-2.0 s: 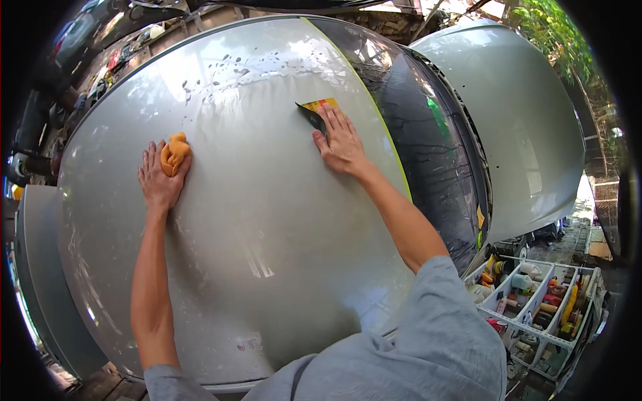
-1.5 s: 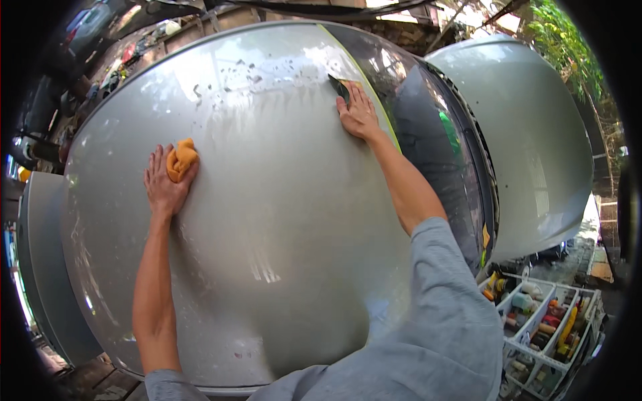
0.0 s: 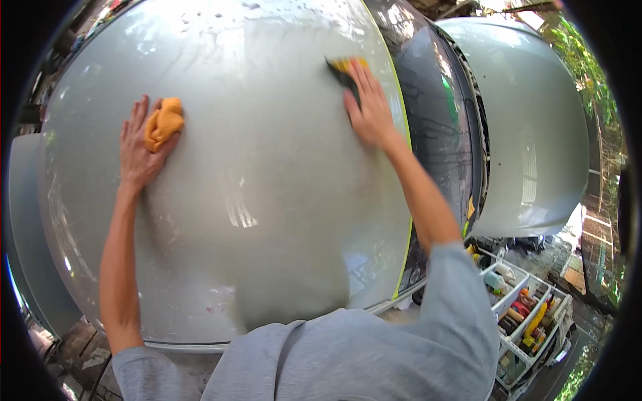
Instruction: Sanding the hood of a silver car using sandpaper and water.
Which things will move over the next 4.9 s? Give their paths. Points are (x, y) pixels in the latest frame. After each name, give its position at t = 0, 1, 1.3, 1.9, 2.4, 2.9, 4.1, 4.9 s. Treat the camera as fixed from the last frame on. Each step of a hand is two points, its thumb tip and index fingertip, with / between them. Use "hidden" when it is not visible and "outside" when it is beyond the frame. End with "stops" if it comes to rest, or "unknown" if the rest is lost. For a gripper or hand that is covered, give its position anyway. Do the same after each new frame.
yellow and black sandpaper sheet: (345, 70) (298, 53) (307, 22) (214, 108) (196, 45) (207, 65) (269, 80) (297, 68)
orange cloth: (164, 123) (143, 139) (155, 129) (143, 141) (158, 127) (151, 134) hidden (133, 146)
left hand: (174, 135)/(157, 101) (154, 153)/(131, 120) (164, 144)/(142, 110) (156, 153)/(129, 121) (164, 146)/(138, 112) (162, 149)/(135, 116) unknown
right hand: (347, 95)/(357, 66) (301, 78)/(310, 49) (300, 49)/(313, 26) (223, 128)/(217, 89) (198, 80)/(205, 47) (217, 119)/(222, 80) (265, 99)/(274, 65) (299, 84)/(310, 55)

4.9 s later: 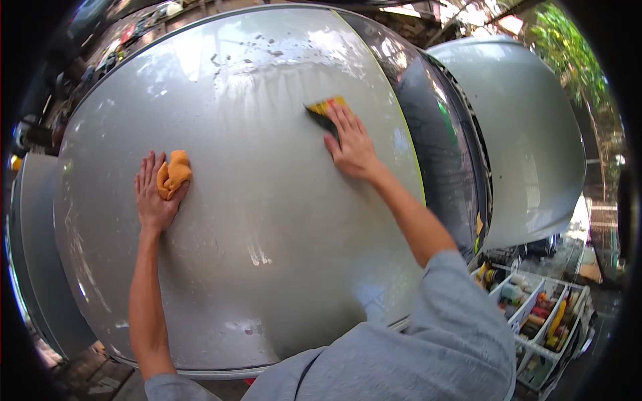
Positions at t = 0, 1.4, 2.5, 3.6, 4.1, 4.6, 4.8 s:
yellow and black sandpaper sheet: (325, 111) (376, 127) (324, 123) (293, 129) (255, 90) (238, 108) (258, 207)
orange cloth: (174, 173) (166, 178) (170, 176) hidden (190, 162) (195, 157) (194, 157)
right hand: (328, 126)/(336, 99) (374, 140)/(381, 116) (328, 140)/(332, 109) (297, 145)/(300, 112) (255, 119)/(262, 89) (235, 142)/(244, 107) (256, 226)/(256, 187)

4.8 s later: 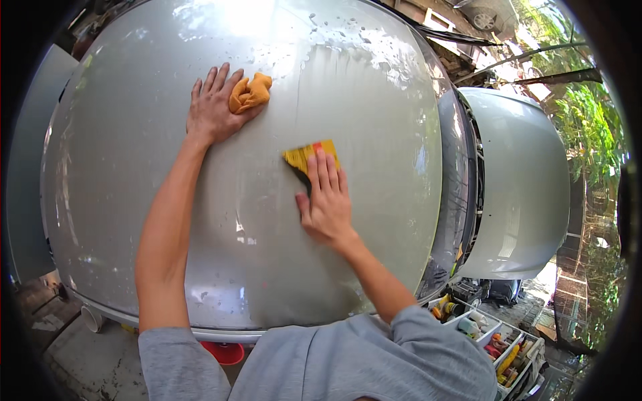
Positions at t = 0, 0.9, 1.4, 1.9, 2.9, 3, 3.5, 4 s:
yellow and black sandpaper sheet: (309, 159) (341, 114) (363, 98) (358, 137) (389, 105) (384, 118) (385, 164) (393, 148)
orange cloth: (257, 93) (255, 91) (260, 92) (241, 90) (291, 107) (296, 108) (286, 108) (285, 109)
right hand: (299, 177)/(315, 141) (328, 150)/(347, 119) (343, 131)/(363, 106) (343, 178)/(364, 151) (377, 135)/(392, 113) (373, 147)/(390, 123) (375, 178)/(392, 153) (386, 162)/(402, 139)

